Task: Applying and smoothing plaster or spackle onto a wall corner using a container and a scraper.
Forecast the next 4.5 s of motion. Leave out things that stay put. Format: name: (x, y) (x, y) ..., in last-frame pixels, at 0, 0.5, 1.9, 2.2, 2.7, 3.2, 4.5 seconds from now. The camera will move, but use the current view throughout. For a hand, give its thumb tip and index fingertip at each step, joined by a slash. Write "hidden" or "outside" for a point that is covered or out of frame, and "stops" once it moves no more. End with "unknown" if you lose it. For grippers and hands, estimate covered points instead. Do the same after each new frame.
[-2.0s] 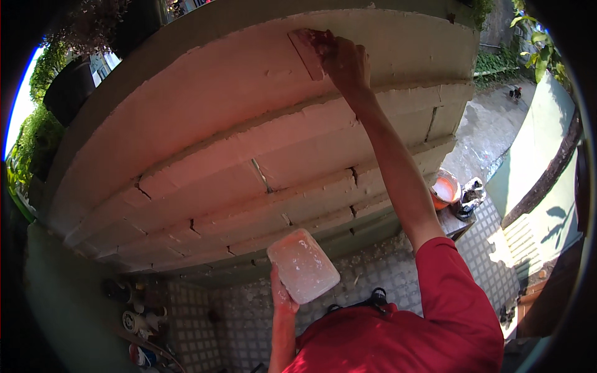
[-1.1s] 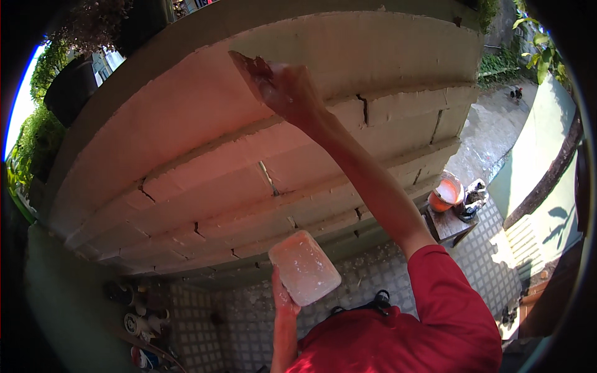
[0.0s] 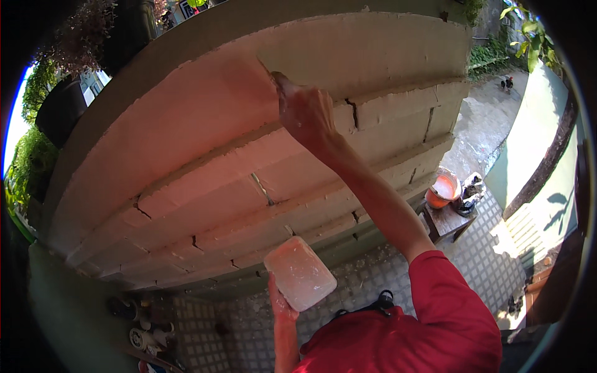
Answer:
translucent plastic plaster container: (300, 273) (304, 269) (306, 274) (302, 274) (310, 269) (324, 262) (381, 221)
red plastic scraper: (271, 76) (254, 85) (381, 44) (254, 65) (245, 92) (343, 247) (399, 196)
left hand: (269, 273)/(283, 262) (274, 268)/(288, 257) (274, 274)/(289, 262) (271, 273)/(285, 261) (277, 268)/(293, 258) (299, 252)/(318, 244) (358, 209)/(371, 203)
right hand: (293, 90)/(283, 78) (275, 98)/(266, 83) (372, 58)/(368, 47) (269, 83)/(260, 69) (261, 106)/(261, 106) (348, 241)/(348, 235) (409, 201)/(404, 197)

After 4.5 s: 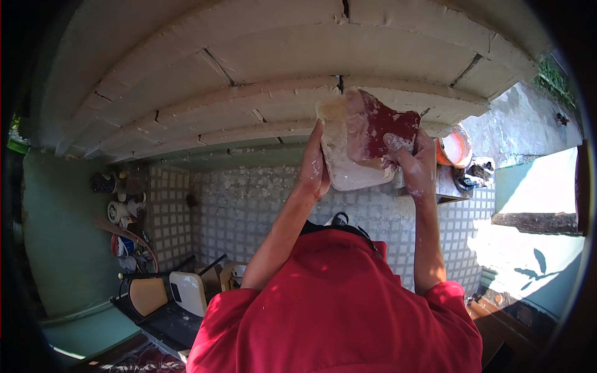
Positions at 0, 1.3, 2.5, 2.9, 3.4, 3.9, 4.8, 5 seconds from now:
translucent plastic plaster container: (347, 147) (345, 100) (269, 144) (279, 142) (278, 143) (281, 142) (264, 146) (263, 145)
red plastic scraper: (379, 129) outside outside outside outside outside hidden outside
left hand: (319, 120)/(346, 120) (300, 73)/(329, 76) (228, 132)/(254, 122) (237, 131)/(262, 121) (239, 131)/(261, 121) (241, 130)/(263, 120) (227, 136)/(249, 126) (225, 136)/(247, 126)
right hand: (389, 141)/(386, 134) outside outside outside outside outside unknown

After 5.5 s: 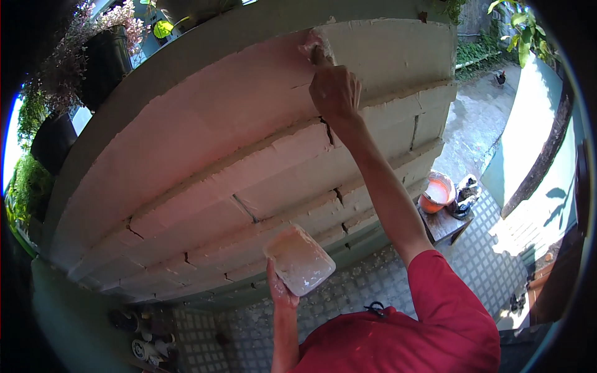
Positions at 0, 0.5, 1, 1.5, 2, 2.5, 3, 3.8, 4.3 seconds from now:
translucent plastic plaster container: (299, 259) (301, 257) (306, 254) (308, 253) (309, 251) (305, 257) (308, 252) (292, 265) (282, 265)
red plastic scraper: (316, 48) (328, 57) (330, 61) (335, 66) (352, 39) (386, 46) (290, 64) (310, 60) (368, 50)
left hand: (267, 259)/(281, 248) (269, 256)/(282, 245) (274, 255)/(285, 244) (276, 255)/(288, 244) (278, 254)/(288, 243) (274, 259)/(285, 248) (276, 252)/(287, 243) (260, 266)/(271, 254) (251, 268)/(262, 257)
right hand: (324, 70)/(316, 51) (343, 79)/(327, 55) (351, 70)/(334, 52) (360, 76)/(344, 54) (375, 58)/(360, 34) (389, 63)/(385, 48) (316, 84)/(306, 62) (322, 76)/(314, 58) (373, 53)/(370, 54)

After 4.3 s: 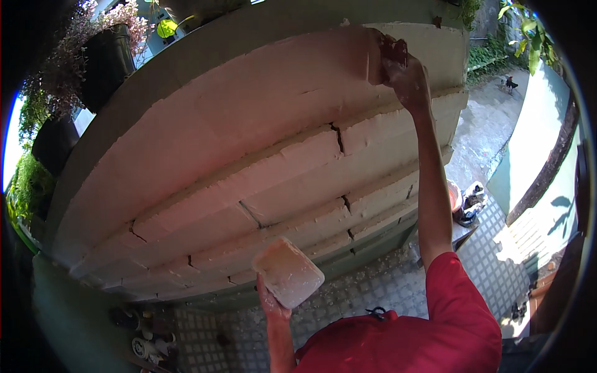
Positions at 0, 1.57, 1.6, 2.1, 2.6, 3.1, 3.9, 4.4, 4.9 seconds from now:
translucent plastic plaster container: (288, 272) (263, 293) (262, 293) (262, 297) (263, 300) (265, 299) (278, 299) (265, 300) (248, 302)
red plastic scraper: (384, 56) (221, 85) (221, 85) (240, 98) (223, 94) (246, 160) (312, 92) (189, 129) (226, 87)
left hand: (257, 275)/(268, 263) (235, 293)/(246, 282) (234, 294)/(246, 282) unknown
right hand: (390, 60)/(386, 60) (237, 98)/(219, 83) (237, 98)/(219, 83) (260, 116)/(237, 96) (242, 109)/(223, 91) (266, 165)/(245, 151) (314, 113)/(311, 109) (215, 140)/(193, 111) (243, 115)/(230, 81)

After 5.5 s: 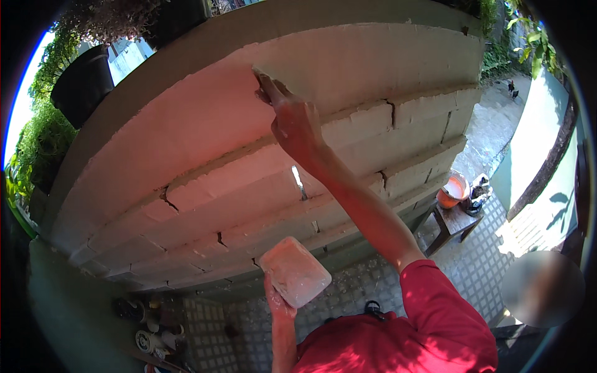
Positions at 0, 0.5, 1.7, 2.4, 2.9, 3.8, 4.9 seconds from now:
translucent plastic plaster container: (295, 272) (297, 267) (300, 266) (287, 280) stops
red plastic scraper: (265, 86) (303, 71) (351, 76) (348, 76) (373, 75) (260, 68) (270, 117)
left hand: (265, 273)/(277, 261) (268, 268)/(278, 255) (273, 266)/(282, 254) (257, 281)/(266, 267) stops
right hand: (292, 100)/(274, 67) (319, 96)/(310, 60) (335, 106)/(352, 77) (342, 106)/(343, 89) (368, 92)/(368, 64) (269, 84)/(252, 68) (294, 124)/(267, 108)

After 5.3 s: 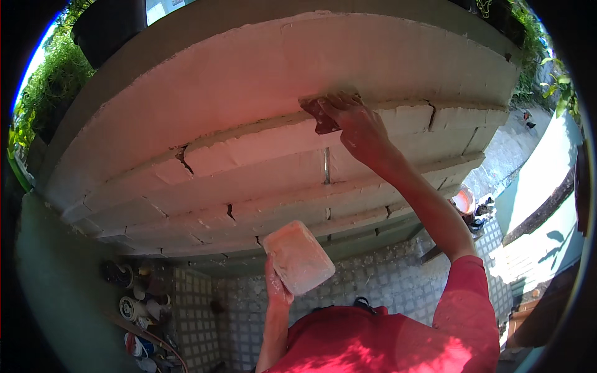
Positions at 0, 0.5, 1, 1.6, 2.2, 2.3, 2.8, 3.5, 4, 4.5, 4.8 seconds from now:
translucent plastic plaster container: (298, 257) (286, 260) (279, 262) (282, 264) (276, 276) (277, 276) (279, 275) (282, 274) (295, 267) (328, 265) (345, 264)
red plastic scraper: (325, 110) (335, 41) (374, 36) (363, 49) (365, 63) (335, 63) (372, 63) (271, 70) (324, 246) (343, 266) (357, 268)
left hand: (269, 254)/(282, 244) (256, 258)/(268, 247) (248, 260)/(262, 250) (251, 261)/(266, 251) (246, 272)/(260, 262) unknown
right hand: (347, 115)/(322, 95) (333, 78)/(333, 40) (363, 66)/(361, 27) (351, 82)/(352, 41) (350, 95)/(351, 67) (322, 98)/(324, 72) (358, 93)/(360, 66) (285, 93)/(273, 65) (330, 243)/(328, 234) (353, 261)/(351, 250) (365, 261)/(360, 252)

